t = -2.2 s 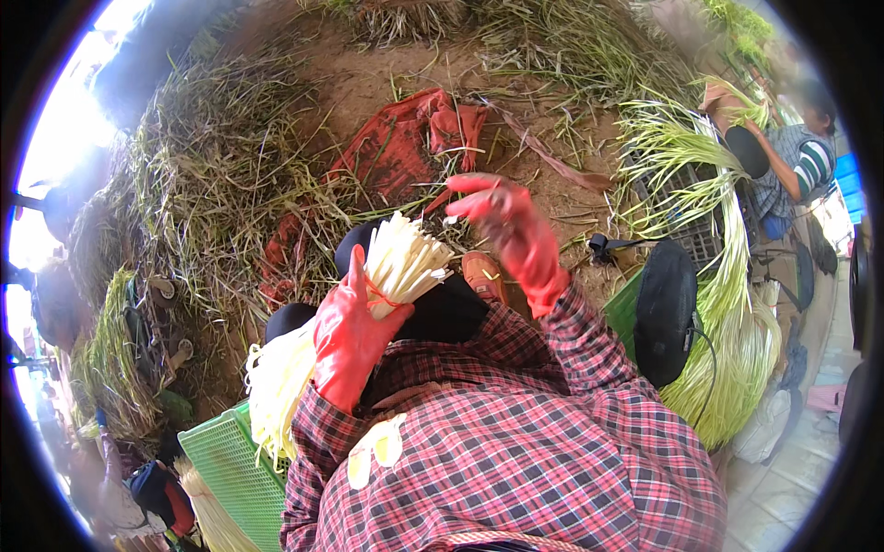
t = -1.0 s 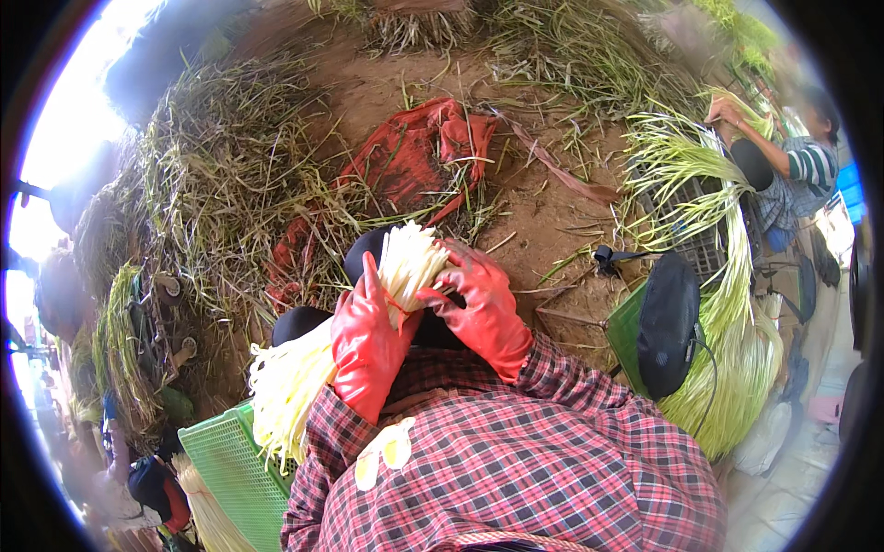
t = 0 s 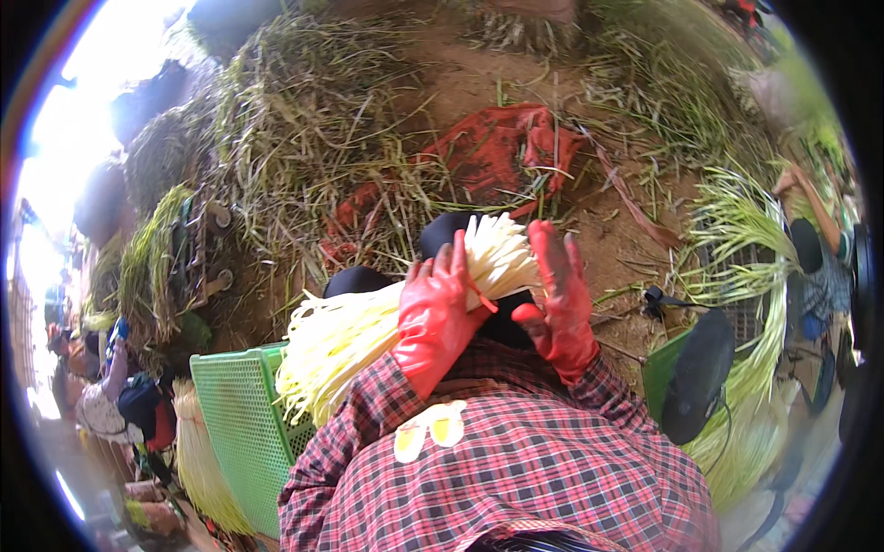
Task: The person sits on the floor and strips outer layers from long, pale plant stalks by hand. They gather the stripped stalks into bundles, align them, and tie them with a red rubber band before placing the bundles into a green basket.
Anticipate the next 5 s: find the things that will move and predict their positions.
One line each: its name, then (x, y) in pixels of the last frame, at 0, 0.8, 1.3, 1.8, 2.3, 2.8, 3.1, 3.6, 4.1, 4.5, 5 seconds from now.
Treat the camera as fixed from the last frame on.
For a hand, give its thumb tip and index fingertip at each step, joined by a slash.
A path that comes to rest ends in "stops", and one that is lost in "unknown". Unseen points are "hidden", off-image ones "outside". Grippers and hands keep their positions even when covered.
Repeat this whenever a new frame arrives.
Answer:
bundle of pale yellow stalks with red tie: (384, 317) (373, 310) (394, 312) (377, 294) (344, 318) (185, 318) (187, 292) (224, 264) (247, 251) (279, 254) (318, 242)
left hand: (483, 305)/(454, 230) (464, 257)/(438, 209) (498, 285)/(466, 230) (452, 249)/(436, 200) (438, 270)/(394, 202) (79, 296)/(80, 258) (101, 252)/(108, 218) (179, 196)/(168, 165) (224, 205)/(211, 159) (261, 205)/(250, 159) (342, 200)/(307, 163)
right hand: (519, 285)/(526, 245) (492, 292)/(485, 297) (507, 252)/(494, 259) (506, 270)/(484, 292) (487, 317)/(475, 315) (483, 278)/(463, 274) (486, 269)/(469, 259) (240, 245)/(248, 221) (253, 161)/(246, 156) (270, 165)/(254, 162) (342, 99)/(332, 82)

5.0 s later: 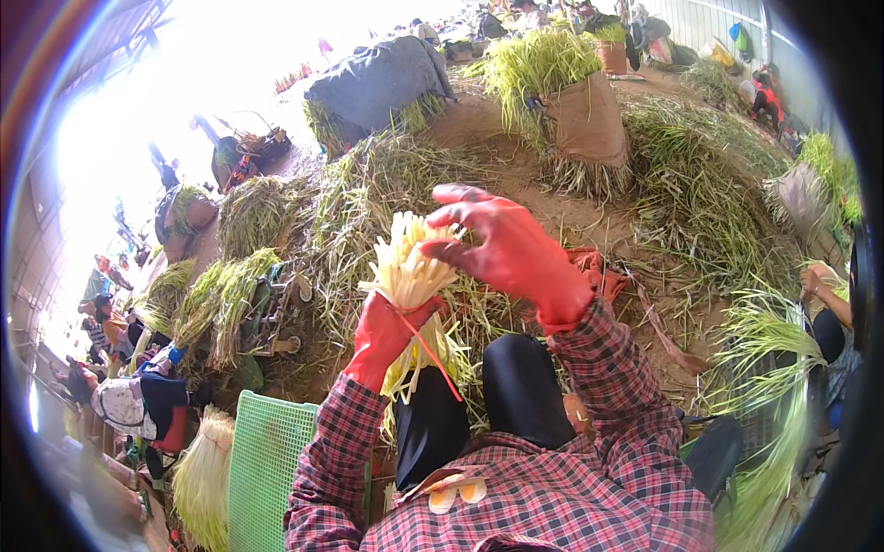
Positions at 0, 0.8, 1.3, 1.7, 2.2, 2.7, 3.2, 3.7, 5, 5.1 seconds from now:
bundle of pale yellow stalks with red tie: (414, 328) (414, 324) (341, 238) (370, 411) (363, 469) stops
left hand: (440, 303)/(417, 272) (423, 274)/(391, 251) (171, 199)/(179, 185) (164, 425)/(176, 402) (215, 496)/(223, 474) (218, 491)/(226, 470) (220, 491)/(230, 470) (226, 502)/(234, 482) stops
right hand: (458, 237)/(453, 225) (548, 160)/(505, 154) (565, 213)/(542, 198) (591, 286)/(570, 274) (565, 313)/(554, 298) (469, 396)/(461, 397) (434, 374)/(425, 369) (493, 376)/(469, 360) (456, 369)/(450, 345) (443, 373)/(436, 354)

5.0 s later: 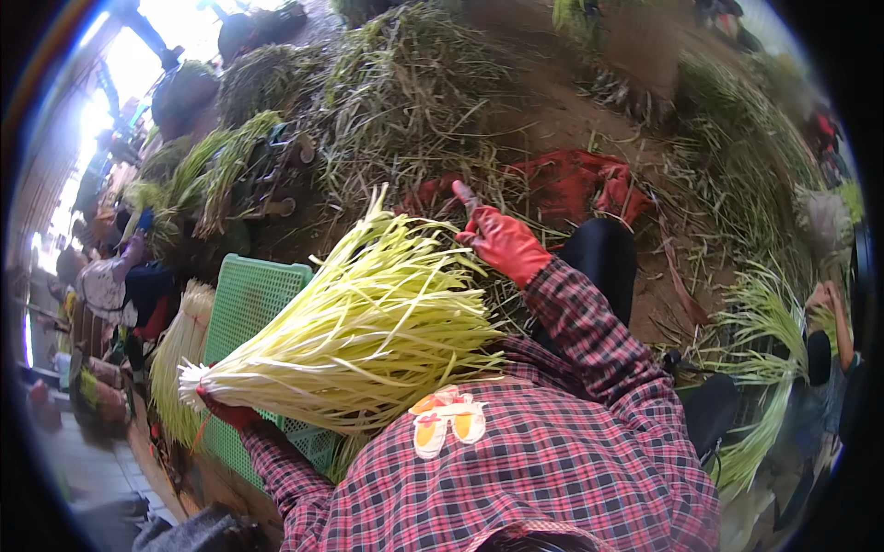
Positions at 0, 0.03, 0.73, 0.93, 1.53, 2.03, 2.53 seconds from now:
bundle of pale yellow stalks with red tie: (345, 342) (345, 341) (190, 395) (155, 411) (244, 380) stops
left hand: (199, 388)/(210, 364) (199, 390)/(209, 365) (67, 379)/(69, 351) (143, 313)/(139, 296) (222, 323)/(213, 302) (181, 287)/(177, 251) (387, 274)/(379, 239)
right hand: (476, 238)/(473, 210) (461, 240)/(456, 217) (512, 205)/(515, 178) (505, 237)/(506, 212) (581, 228)/(573, 201) (546, 226)/(544, 190) (554, 287)/(576, 246)

